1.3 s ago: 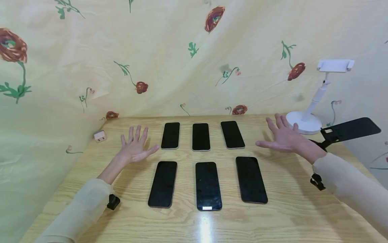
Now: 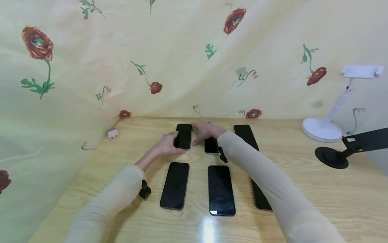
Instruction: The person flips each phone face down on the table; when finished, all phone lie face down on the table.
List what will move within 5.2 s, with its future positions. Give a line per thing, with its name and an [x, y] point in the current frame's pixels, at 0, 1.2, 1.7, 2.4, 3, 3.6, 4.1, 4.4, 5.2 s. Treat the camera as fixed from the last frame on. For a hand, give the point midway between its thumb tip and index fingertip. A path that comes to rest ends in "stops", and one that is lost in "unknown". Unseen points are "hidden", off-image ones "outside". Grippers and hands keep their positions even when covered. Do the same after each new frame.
white smartphone: [183, 136] [181, 132] [181, 132] [178, 131] [176, 133] [175, 134] [174, 136] stops
left hand: [188, 141] [187, 138] [188, 131] [185, 130] [181, 130] [177, 133] [174, 136] [173, 138] [174, 140]
right hand: [198, 133] [192, 127] [189, 125] [184, 126] [181, 130] [180, 136] [182, 141] stops

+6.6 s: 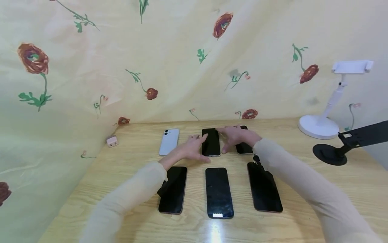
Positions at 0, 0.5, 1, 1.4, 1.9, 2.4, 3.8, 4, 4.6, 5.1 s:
white smartphone: [210, 142] [212, 142] [211, 142] [211, 141] [210, 140] [210, 137] [205, 137] [204, 137] [201, 137] [199, 138]
left hand: [215, 146] [218, 146] [217, 146] [217, 145] [217, 144] [216, 142] [212, 134] [210, 134] [208, 134] [204, 135]
right hand: [225, 139] [224, 140] [224, 140] [223, 139] [223, 135] [220, 133] [211, 130] [209, 130] [207, 133] [205, 137]

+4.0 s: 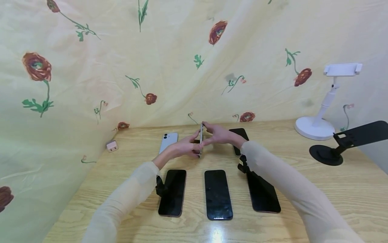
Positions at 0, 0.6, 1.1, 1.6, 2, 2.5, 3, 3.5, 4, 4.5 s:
left hand: [208, 136] [206, 137] [202, 138] [199, 142] [201, 146] [200, 149] [198, 150] [201, 145] [242, 144] [246, 145]
right hand: [207, 133] [205, 136] [203, 140] [204, 142] [203, 144] [203, 145] [203, 146] [226, 131] [257, 136] [255, 141]

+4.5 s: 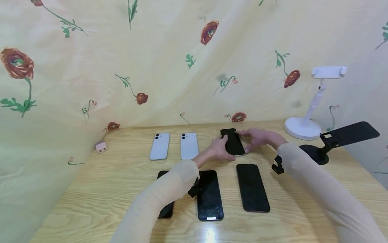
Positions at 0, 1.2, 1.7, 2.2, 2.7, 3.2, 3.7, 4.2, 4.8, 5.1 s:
white smartphone: [233, 142] [233, 141] [233, 140] [233, 138] [231, 137] [229, 137] [227, 138] [226, 138] [224, 139] [223, 138]
left hand: [238, 145] [237, 148] [237, 146] [237, 145] [238, 142] [237, 138] [235, 134] [233, 133] [229, 134] [228, 135]
right hand: [246, 141] [245, 141] [246, 139] [244, 136] [241, 134] [238, 132] [234, 132] [232, 133] [229, 134] [227, 134]

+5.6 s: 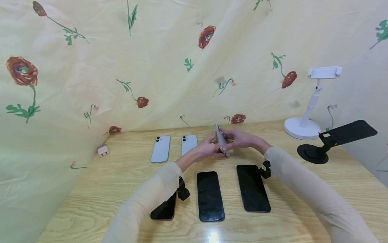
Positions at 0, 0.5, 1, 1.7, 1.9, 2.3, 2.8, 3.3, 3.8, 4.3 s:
purple smartphone: [166, 206] [166, 206] [166, 206] [166, 206] [166, 206] [166, 206] [166, 206] [166, 206] [156, 197] [157, 198]
left hand: [226, 137] [227, 141] [225, 145] [223, 147] [222, 146] [221, 146] [218, 152] [163, 191] [167, 200] [171, 200]
right hand: [226, 138] [227, 142] [227, 144] [226, 146] [226, 146] [226, 146] [228, 145] [210, 159] [183, 185] [180, 189]

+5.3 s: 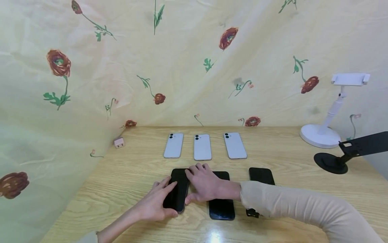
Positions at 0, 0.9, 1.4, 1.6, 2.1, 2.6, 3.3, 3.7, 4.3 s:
purple smartphone: [177, 190] [176, 188] [175, 186] [175, 186] [174, 186] [172, 185] [169, 185] stops
left hand: [184, 197] [183, 195] [182, 193] [181, 193] [179, 192] [178, 191] [175, 181] [173, 180] [171, 181]
right hand: [191, 186] [189, 182] [186, 180] [185, 180] [183, 176] [179, 175] [175, 174] [173, 174] [173, 179]

